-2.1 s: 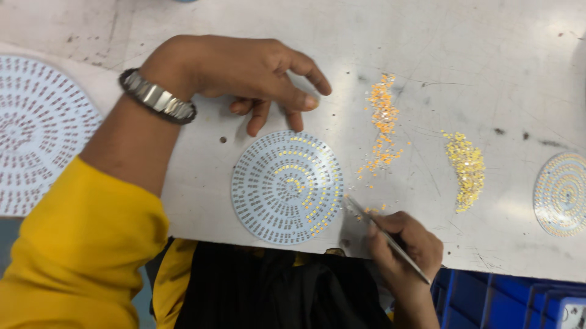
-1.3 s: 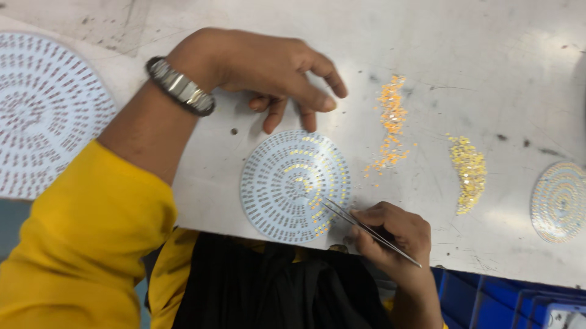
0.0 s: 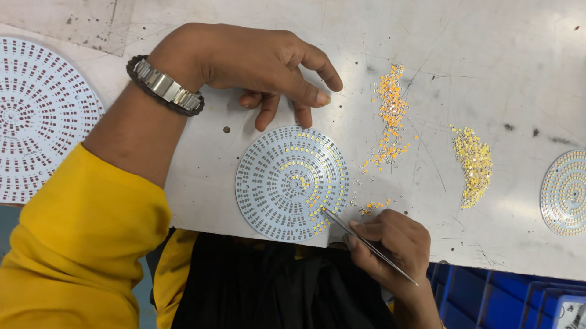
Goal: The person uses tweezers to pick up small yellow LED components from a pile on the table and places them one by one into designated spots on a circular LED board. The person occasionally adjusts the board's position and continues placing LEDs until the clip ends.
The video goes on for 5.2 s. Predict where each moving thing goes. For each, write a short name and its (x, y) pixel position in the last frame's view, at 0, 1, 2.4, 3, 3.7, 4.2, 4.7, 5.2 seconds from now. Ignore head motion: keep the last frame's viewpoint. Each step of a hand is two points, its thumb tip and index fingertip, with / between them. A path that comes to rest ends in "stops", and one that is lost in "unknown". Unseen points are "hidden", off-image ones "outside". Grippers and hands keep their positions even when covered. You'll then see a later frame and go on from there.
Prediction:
metal tweezers: (371, 247) (410, 254) (409, 249) (366, 260) (410, 254) (401, 252) stops
right hand: (349, 236)/(358, 228) (393, 238)/(401, 238) (392, 232)/(399, 230) (346, 244)/(357, 240) (390, 239)/(397, 235) (381, 237)/(392, 234) stops

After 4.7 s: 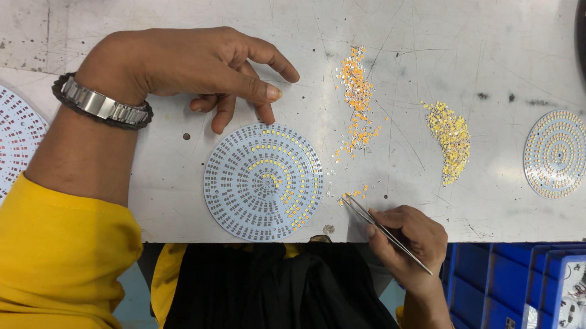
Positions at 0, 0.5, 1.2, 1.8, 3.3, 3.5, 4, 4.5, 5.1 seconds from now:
metal tweezers: (388, 234) (390, 232) (365, 237) (401, 230) (362, 244) (392, 239) (382, 243) stops
right hand: (369, 223)/(378, 217) (371, 220)/(380, 218) (339, 230)/(347, 221) (377, 219)/(385, 215) (342, 238)/(352, 230) (366, 231)/(375, 226) stops

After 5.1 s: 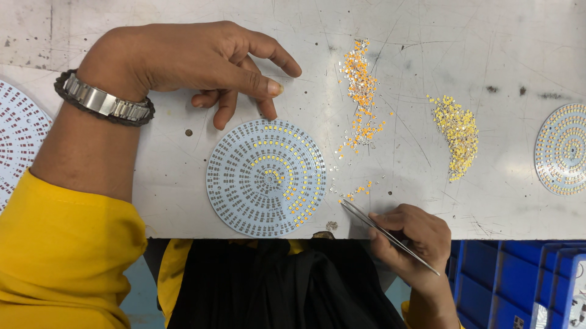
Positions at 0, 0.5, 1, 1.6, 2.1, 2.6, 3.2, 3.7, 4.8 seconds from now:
metal tweezers: (390, 237) (374, 235) (397, 233) (397, 235) (407, 236) (390, 232) (401, 228) (416, 229) (366, 231)
left hand: (274, 94)/(294, 72) (274, 96)/(294, 73) (276, 96)/(297, 74) (273, 95)/(296, 71) (272, 96)/(297, 70) (275, 97)/(295, 74) (274, 96)/(296, 73) (278, 110)/(305, 86) (284, 111)/(306, 86)
right hand: (366, 226)/(377, 220) (352, 230)/(360, 222) (374, 223)/(381, 220) (374, 224)/(386, 220) (385, 221)/(393, 219) (369, 225)/(374, 217) (376, 219)/(382, 214) (395, 219)/(403, 216) (342, 227)/(351, 219)

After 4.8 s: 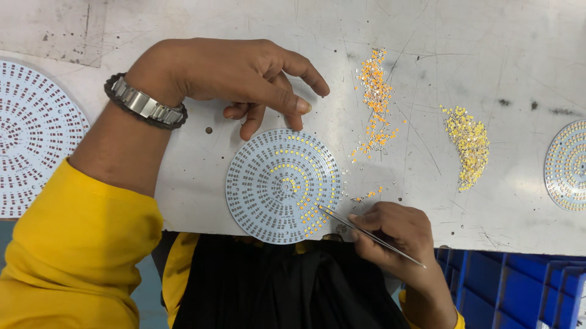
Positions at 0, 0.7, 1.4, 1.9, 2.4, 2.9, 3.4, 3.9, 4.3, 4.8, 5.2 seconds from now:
metal tweezers: (373, 237) (422, 236) (415, 234) (385, 237) (407, 232) (409, 233) (391, 230) (426, 221) (425, 220) (372, 222) (364, 219)
right hand: (349, 232)/(358, 224) (402, 222)/(410, 221) (393, 222)/(398, 217) (365, 234)/(371, 225) (384, 225)/(392, 216) (386, 226)/(394, 218) (369, 227)/(373, 218) (402, 212)/(407, 205) (404, 213)/(411, 204) (353, 222)/(355, 211) (343, 220)/(347, 207)

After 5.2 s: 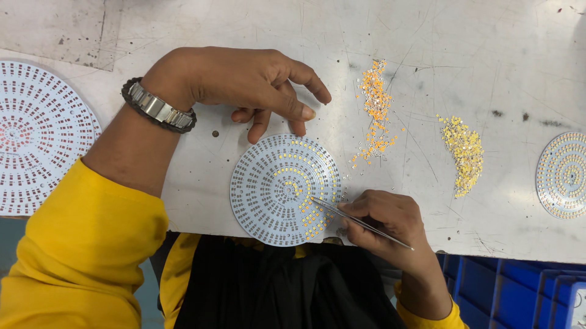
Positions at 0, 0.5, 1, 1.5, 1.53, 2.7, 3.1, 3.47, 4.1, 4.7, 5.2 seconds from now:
metal tweezers: (363, 224) (424, 233) (415, 230) (416, 234) (415, 235) (419, 235) (412, 228) (373, 202) (398, 220) (400, 222) (390, 221)
partly filled round LED board: (286, 190) (286, 190) (286, 190) (286, 190) (286, 190) (286, 190) (285, 192) (267, 157) (285, 157) stops
left hand: (305, 121)/(323, 100) (298, 120)/(321, 101) (297, 118)/(320, 99) (298, 120)/(321, 101) (297, 121)/(321, 101) (305, 116)/(324, 97) (245, 85)/(243, 63) (262, 74)/(260, 53) (277, 65)/(294, 58) (280, 73)/(294, 60) (277, 74)/(292, 61)
right hand: (342, 225)/(346, 211) (404, 219)/(407, 217) (393, 223)/(400, 214) (394, 227)/(402, 221) (394, 227)/(402, 221) (399, 230)/(394, 221) (420, 225)/(409, 240) (376, 198)/(371, 215) (386, 206)/(386, 203) (384, 206)/(389, 200) (374, 208)/(381, 201)

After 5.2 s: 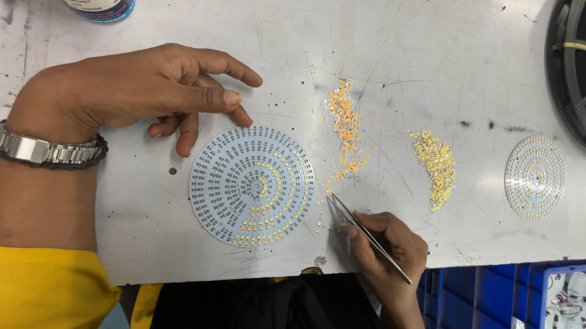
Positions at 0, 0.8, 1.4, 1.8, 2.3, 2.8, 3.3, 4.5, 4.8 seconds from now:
metal tweezers: (371, 238) (372, 235) (383, 237) (337, 253) (343, 250) (371, 228) (371, 228) (341, 242) (378, 229)
left hand: (239, 100)/(257, 80) (238, 100)/(257, 80) (242, 104)/(263, 80) (260, 114)/(276, 88) (256, 113)/(274, 89) (258, 118)/(270, 89) (254, 119)/(269, 90) (262, 117)/(273, 87) (255, 119)/(269, 90)
right hand: (354, 225)/(360, 216) (357, 223)/(363, 214) (368, 221)/(372, 215) (319, 236)/(326, 232) (328, 238)/(334, 233) (353, 216)/(360, 207) (353, 215)/(360, 207) (320, 232)/(327, 225) (358, 217)/(363, 210)

